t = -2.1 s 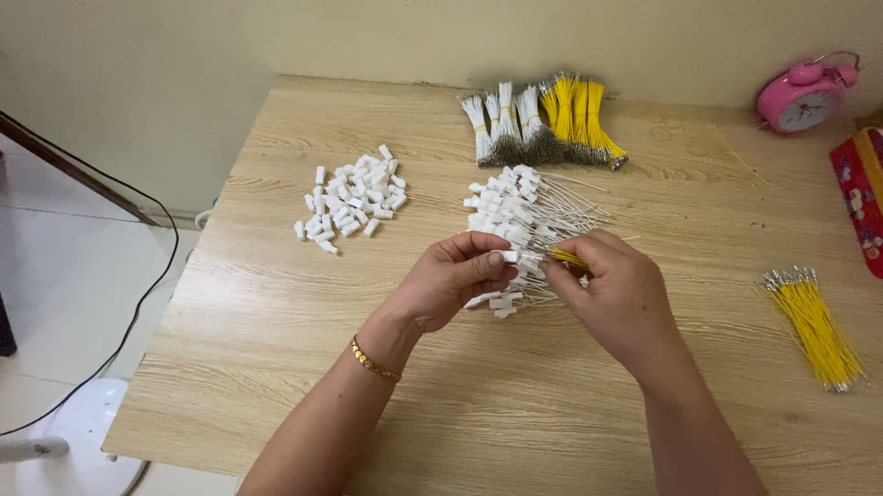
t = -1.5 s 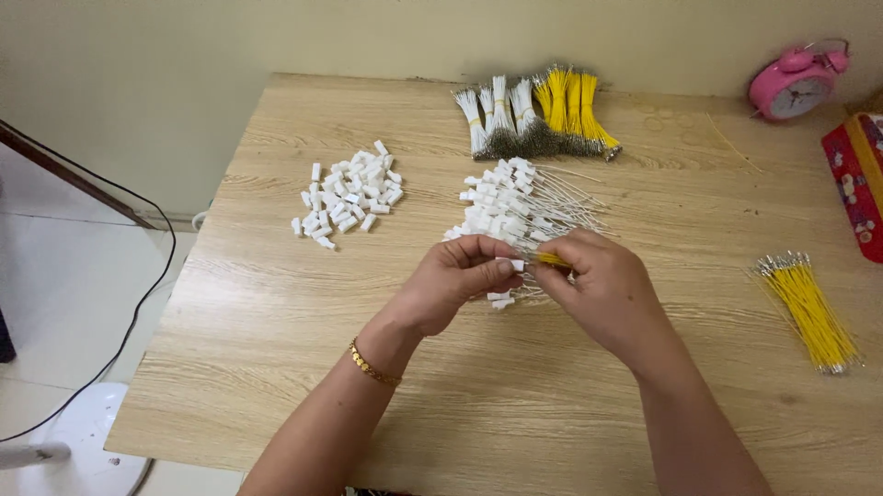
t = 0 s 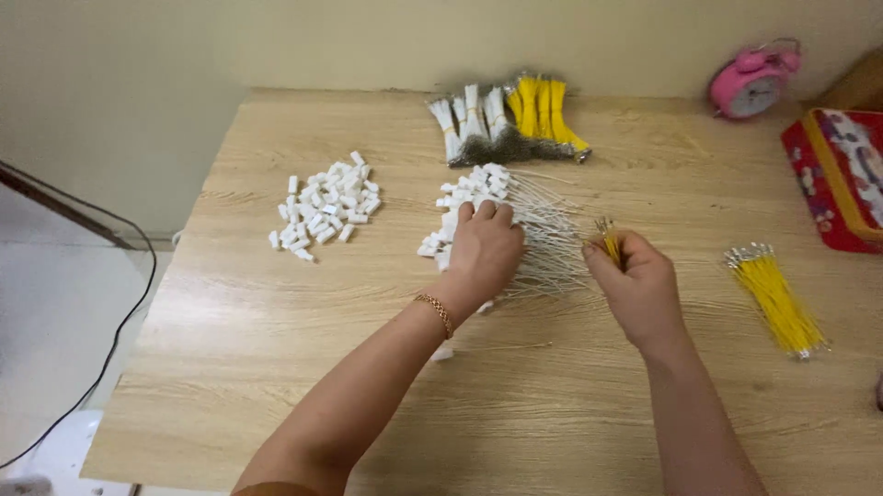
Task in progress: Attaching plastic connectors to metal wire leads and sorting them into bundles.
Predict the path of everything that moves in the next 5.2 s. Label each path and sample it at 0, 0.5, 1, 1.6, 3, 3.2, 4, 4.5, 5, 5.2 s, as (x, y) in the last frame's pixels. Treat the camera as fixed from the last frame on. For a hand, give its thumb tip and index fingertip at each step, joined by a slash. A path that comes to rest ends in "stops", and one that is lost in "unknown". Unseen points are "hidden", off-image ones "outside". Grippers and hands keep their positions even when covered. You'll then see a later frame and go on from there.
small bunch of yellow wires: (610, 241) (597, 246) (595, 245) (546, 258) (523, 258) (520, 262) (507, 261) (505, 266) (568, 240) (553, 249)
white connector with wire lead: hidden hidden hidden (494, 264) (493, 265) (492, 266) (487, 266) (485, 284) (448, 343) (448, 343)
left hand: (513, 241)/(513, 239) (525, 240)/(525, 235) (527, 243)/(524, 237) (479, 261)/(492, 256) (480, 261)/(488, 258) (478, 259)/(487, 258) (474, 262)/(482, 260) (471, 281)/(479, 278) (459, 282)/(459, 277) (464, 258)/(464, 243)
right hand: (588, 249)/(590, 253) (576, 253)/(570, 250) (575, 253)/(572, 257) (526, 269)/(536, 264) (516, 270)/(522, 261) (514, 277)/(516, 267) (500, 271)/(504, 268) (498, 279)/(506, 292) (560, 251)/(560, 256) (542, 260)/(541, 260)

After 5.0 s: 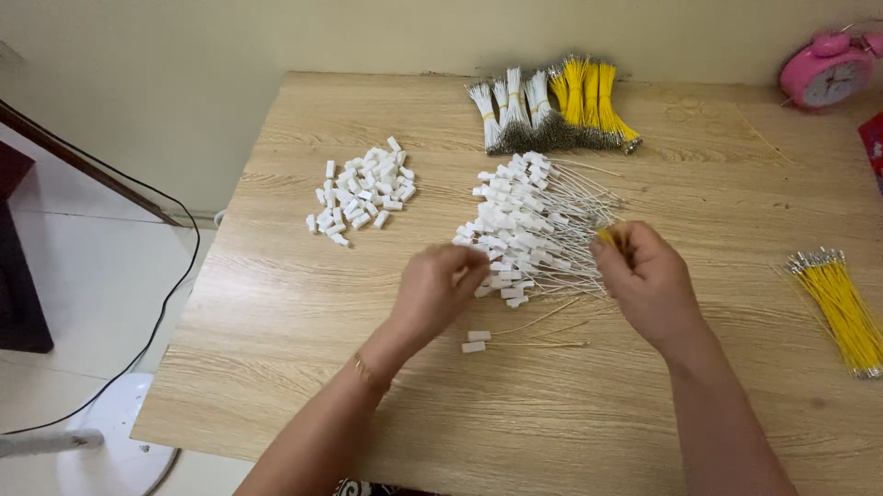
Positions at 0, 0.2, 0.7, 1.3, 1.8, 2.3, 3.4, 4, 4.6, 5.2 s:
small bunch of yellow wires: (606, 236) (589, 244) (581, 247) (560, 260) (549, 258) (530, 303) (575, 250) (563, 251) (555, 253) (543, 273)
white connector with wire lead: hidden hidden (517, 245) (513, 260) (521, 264) (505, 315) (492, 318) stops
white connector with wire lead: hidden hidden hidden hidden hidden hidden (492, 240) (510, 259) (515, 262) (516, 282)
left hand: (489, 274)/(488, 268) (494, 249)/(495, 234) (504, 250)/(511, 240) (501, 257)/(517, 253) (508, 259)/(523, 256) (482, 290)/(490, 283) (491, 250)/(499, 227) (506, 270)/(517, 253) (509, 269)/(521, 256) (515, 288)/(524, 277)
right hand: (597, 246)/(596, 252) (577, 255)/(576, 255) (553, 260)/(555, 257) (544, 271)/(545, 262) (539, 269)/(549, 270) (531, 318)/(538, 325) (553, 261)/(547, 256) (544, 262)/(552, 259) (537, 263)/(539, 263) (537, 285)/(543, 285)

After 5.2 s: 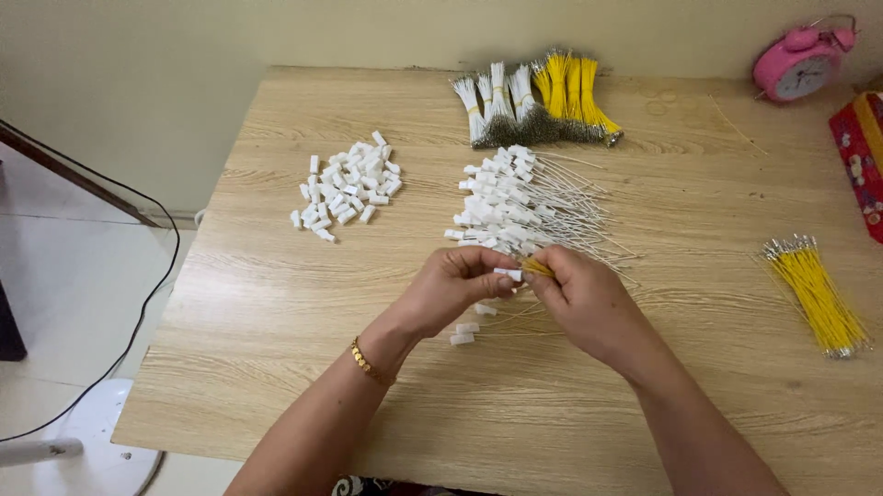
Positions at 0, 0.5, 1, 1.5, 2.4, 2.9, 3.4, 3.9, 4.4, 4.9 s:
small bunch of yellow wires: (535, 266) (585, 237) (571, 241) (561, 250) (562, 250) (572, 257) (560, 258) (552, 273) (641, 232) (595, 265)
white connector with wire lead: (508, 276) (488, 346) stops
white connector with wire lead: hidden hidden (456, 233) (518, 250) (521, 257) (513, 255) (520, 265) (525, 285) (508, 310) (492, 335)
left hand: (507, 281)/(516, 270) (470, 269)/(464, 254) (453, 239)/(445, 230) (511, 254)/(515, 245) (511, 255)/(516, 253) (497, 251)/(507, 245) (505, 261)/(510, 256) (513, 283)/(517, 278) (527, 310)/(517, 290) (516, 264)/(514, 253)
right hand: (529, 278)/(535, 278) (577, 250)/(571, 237) (554, 250)/(550, 257) (541, 264)/(540, 256) (540, 262)/(538, 259) (548, 265)/(550, 266) (541, 270)/(549, 277) (539, 285)/(542, 287) (626, 237)/(621, 236) (572, 275)/(566, 268)

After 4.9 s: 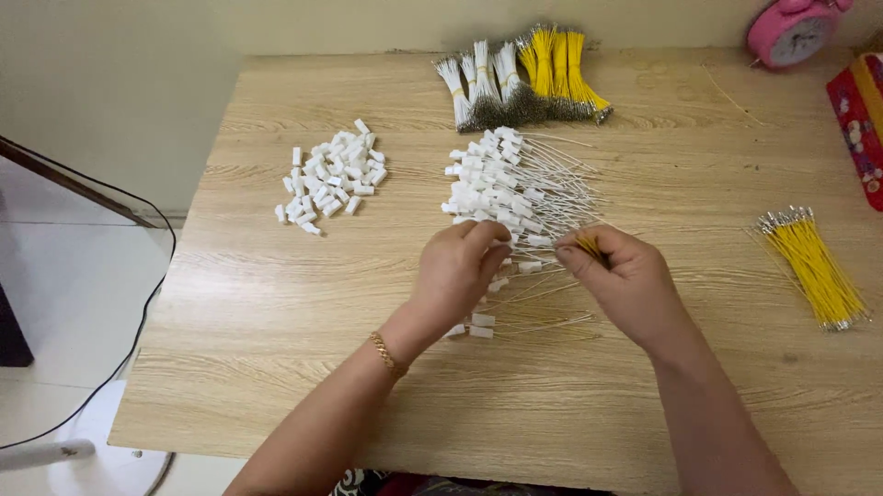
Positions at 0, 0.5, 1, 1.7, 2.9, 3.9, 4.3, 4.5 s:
small bunch of yellow wires: (588, 245) (562, 257) (566, 253) (548, 255) (617, 227) (556, 254) (557, 252) (550, 256)
white connector with wire lead: hidden (504, 258) (508, 265) (513, 265) (485, 311) stops
left hand: (507, 248)/(505, 237) (508, 269)/(515, 250) (510, 274)/(520, 258) (518, 274)/(526, 262) (525, 235)/(529, 209) (494, 260)/(503, 247) (498, 264)/(505, 252) (508, 272)/(516, 259)
right hand: (564, 256)/(558, 250) (545, 270)/(550, 260) (539, 271)/(553, 276) (541, 267)/(546, 270) (600, 233)/(591, 230) (537, 266)/(542, 263) (539, 270)/(540, 273) (534, 269)/(539, 276)

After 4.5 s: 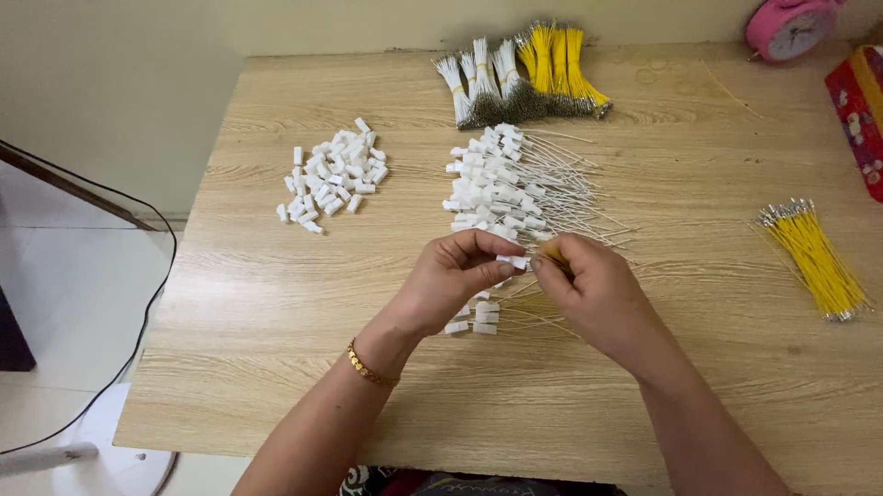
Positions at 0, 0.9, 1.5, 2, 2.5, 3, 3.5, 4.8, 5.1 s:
small bunch of yellow wires: (550, 251) (598, 231) (601, 236) (558, 242) (550, 247) (555, 251) (539, 269) (597, 239) (561, 244)
white connector with wire lead: (512, 262) (453, 334) stops
white connector with wire lead: hidden hidden (532, 218) (505, 246) (511, 249) (514, 250) (509, 280) hidden hidden
white connector with wire lead: hidden hidden hidden hidden hidden hidden hidden (521, 229) (500, 254)
left hand: (508, 267)/(517, 254) (502, 266)/(499, 253) (532, 224)/(531, 208) (489, 241)/(503, 238) (492, 242)/(509, 240) (495, 244)/(508, 240) (498, 276)/(505, 272) (523, 233)/(521, 222) (500, 263)/(509, 245)
right hand: (535, 265)/(540, 272) (591, 241)/(581, 218) (575, 242)/(575, 233) (540, 252)/(539, 242) (535, 261)/(538, 247) (537, 261)/(539, 256) (525, 280)/(528, 281) (572, 242)/(572, 239) (542, 257)/(545, 246)

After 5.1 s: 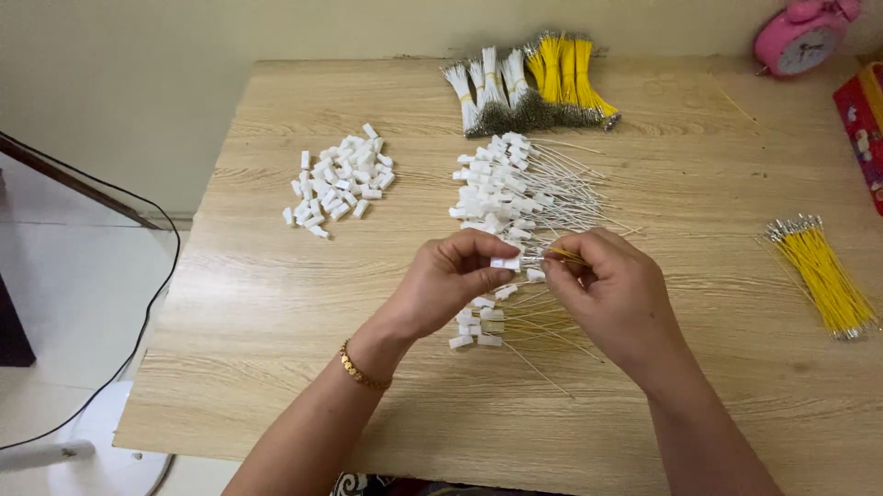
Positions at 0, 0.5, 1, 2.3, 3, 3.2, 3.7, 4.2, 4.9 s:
small bunch of yellow wires: (566, 255) (555, 259) (562, 263) (518, 307) (609, 256) (610, 256) (563, 264) (545, 269) hidden
white connector with wire lead: (505, 263) (510, 265) (505, 267) (496, 315) hidden hidden hidden hidden hidden
white connector with wire lead: hidden hidden hidden hidden hidden (550, 247) (518, 263) (513, 267) (502, 291)
left hand: (505, 272)/(513, 255) (500, 269)/(512, 256) (491, 266)/(505, 257) (485, 313)/(495, 309) (544, 256)/(539, 245) (548, 253)/(545, 244) (508, 258)/(524, 254) (502, 270)/(515, 261) (501, 297)/(506, 293)
right hand: (547, 267)/(550, 257) (540, 272)/(542, 259) (542, 275)/(542, 264) (512, 317)/(509, 313) (601, 260)/(597, 254) (599, 261)/(596, 252) (547, 272)/(548, 262) (532, 276)/(531, 271) (565, 260)/(554, 265)

